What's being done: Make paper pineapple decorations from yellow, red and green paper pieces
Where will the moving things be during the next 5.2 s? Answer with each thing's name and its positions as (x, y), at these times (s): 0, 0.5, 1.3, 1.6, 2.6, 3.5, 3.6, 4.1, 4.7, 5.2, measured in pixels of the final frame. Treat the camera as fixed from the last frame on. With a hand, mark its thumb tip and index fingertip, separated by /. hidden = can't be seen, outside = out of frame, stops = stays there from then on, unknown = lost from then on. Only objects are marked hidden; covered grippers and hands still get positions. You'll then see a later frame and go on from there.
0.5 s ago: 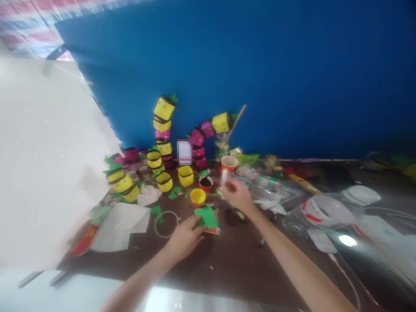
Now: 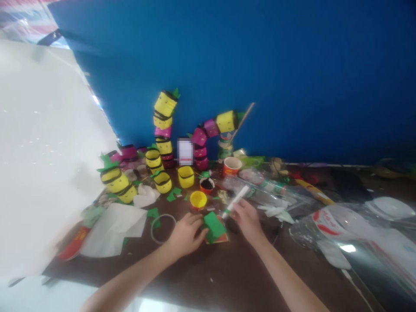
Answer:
white marker pen: (235, 202) (241, 207) (233, 225) (231, 225) (227, 224) (225, 225) (225, 226) (229, 227) (232, 225) (232, 224)
green paper square: (214, 226) (213, 223) (211, 219) (211, 218) (210, 217) (209, 217) (208, 217) (209, 218) (210, 218) (212, 221)
left hand: (207, 230)/(205, 226) (204, 244)/(209, 229) (208, 256)/(208, 234) (208, 254)/(206, 237) (205, 253)/(207, 233) (206, 251)/(206, 238) (206, 251)/(206, 239) (205, 252)/(206, 238) (206, 254)/(210, 229) (205, 256)/(211, 235)
right hand: (232, 203)/(232, 206) (229, 209)/(232, 208) (212, 214)/(218, 222) (211, 219)/(221, 230) (208, 218)/(218, 230) (205, 218)/(211, 226) (205, 217)/(212, 227) (210, 217)/(217, 228) (213, 217)/(221, 229) (213, 214)/(220, 226)

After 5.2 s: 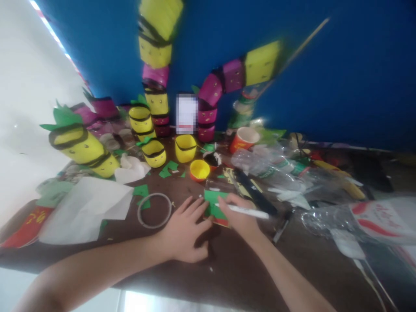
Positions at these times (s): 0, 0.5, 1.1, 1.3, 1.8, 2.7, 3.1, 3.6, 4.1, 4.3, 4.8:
white marker pen: (244, 211) (247, 208) (251, 208) (253, 209) (252, 211) (256, 208) (256, 208) (253, 209) stops
left hand: (206, 244)/(214, 220) (206, 245)/(215, 219) (207, 245)/(217, 217) (206, 244)/(217, 218) (209, 248)/(217, 219) (206, 247)/(217, 220) (207, 247)/(217, 220) (213, 248)/(225, 220) (212, 249)/(225, 221) (212, 249)/(225, 220) (210, 254)/(226, 223)
right hand: (219, 197)/(226, 210) (221, 193)/(227, 206) (227, 196)/(232, 210) (228, 197)/(235, 212) (224, 198)/(234, 213) (230, 195)/(236, 209) (230, 196)/(237, 211) (227, 196)/(235, 210) (226, 198)/(237, 213) (226, 199)/(236, 214) (225, 204)/(238, 219)

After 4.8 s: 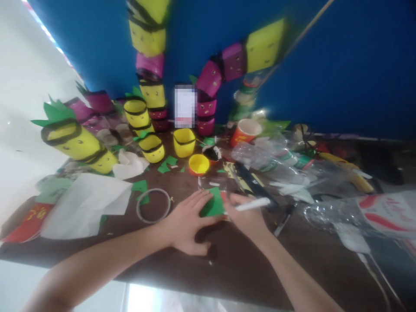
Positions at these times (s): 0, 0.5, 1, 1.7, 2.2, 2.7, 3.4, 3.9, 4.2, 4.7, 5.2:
white marker pen: (250, 205) (317, 224) (297, 210) (259, 199) stops
green paper square: (214, 202) (212, 200) (211, 193) (204, 190) (203, 186) (197, 182) stops
black-handled scissors: hidden (241, 198) (241, 198) (241, 198) (243, 193) (253, 177) (224, 210) (221, 207) stops
left hand: (209, 248)/(226, 218) (198, 195)/(199, 188) (197, 191)/(196, 189) (191, 190)/(198, 187) (191, 190)/(197, 184) (189, 187)/(189, 180) (187, 187)/(182, 173) stops
right hand: (225, 199)/(238, 213) (275, 185)/(264, 186) (291, 201)/(273, 187) (250, 202)/(245, 200) (247, 196)/(249, 201) (252, 186)/(256, 192) (220, 213)/(227, 226) (217, 210)/(221, 220) stops

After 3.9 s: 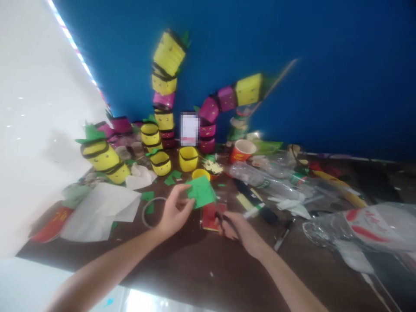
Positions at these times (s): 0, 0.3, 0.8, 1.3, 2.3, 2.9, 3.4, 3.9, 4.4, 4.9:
black-handled scissors: (220, 215) (219, 216) (219, 215) (219, 214) (219, 213) (219, 213) (220, 213) (219, 213) (219, 214) (226, 222)
right hand: (216, 218)/(221, 229) (215, 217)/(222, 231) (216, 217)/(223, 232) (217, 217)/(223, 231) (214, 220)/(222, 228) (215, 219)/(222, 228) (215, 219)/(222, 229) (215, 220)/(223, 230) (214, 218)/(221, 230) (222, 225)/(225, 235)

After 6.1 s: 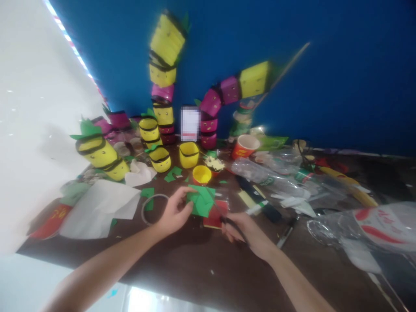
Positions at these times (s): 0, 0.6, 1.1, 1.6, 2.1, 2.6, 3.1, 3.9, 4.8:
green paper square: (201, 200) (200, 198) (202, 197) (202, 197) (202, 197) (202, 199) (201, 200) (199, 200) (200, 191)
black-handled scissors: (225, 219) (224, 222) (223, 223) (223, 225) (223, 225) (223, 227) (223, 228) (222, 230) (233, 224)
left hand: (191, 202)/(195, 194) (191, 196)/(189, 187) (189, 193)/(187, 185) (189, 192)/(187, 185) (189, 192)/(186, 185) (189, 191)/(187, 185) (188, 191)/(187, 186) (189, 190)/(189, 190) (195, 197)/(192, 188)
right hand: (221, 222)/(228, 236) (219, 227)/(227, 240) (220, 227)/(228, 242) (220, 229)/(229, 243) (219, 234)/(229, 243) (219, 231)/(230, 244) (220, 229)/(231, 246) (218, 233)/(232, 248) (234, 223)/(229, 241)

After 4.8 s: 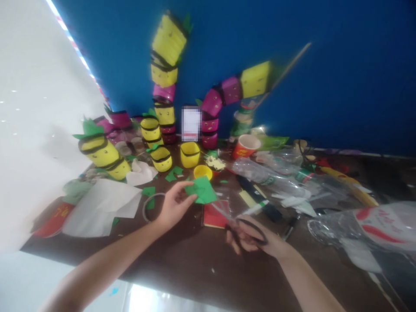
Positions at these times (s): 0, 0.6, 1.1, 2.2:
green paper square: (202, 191) (194, 184) stops
black-handled scissors: (234, 223) (236, 200) (235, 200) (249, 194)
left hand: (196, 196)/(193, 187) (189, 190)/(188, 188) stops
right hand: (235, 222)/(230, 240) (248, 206)/(246, 192) (246, 199)/(258, 189) (249, 205)/(262, 189)

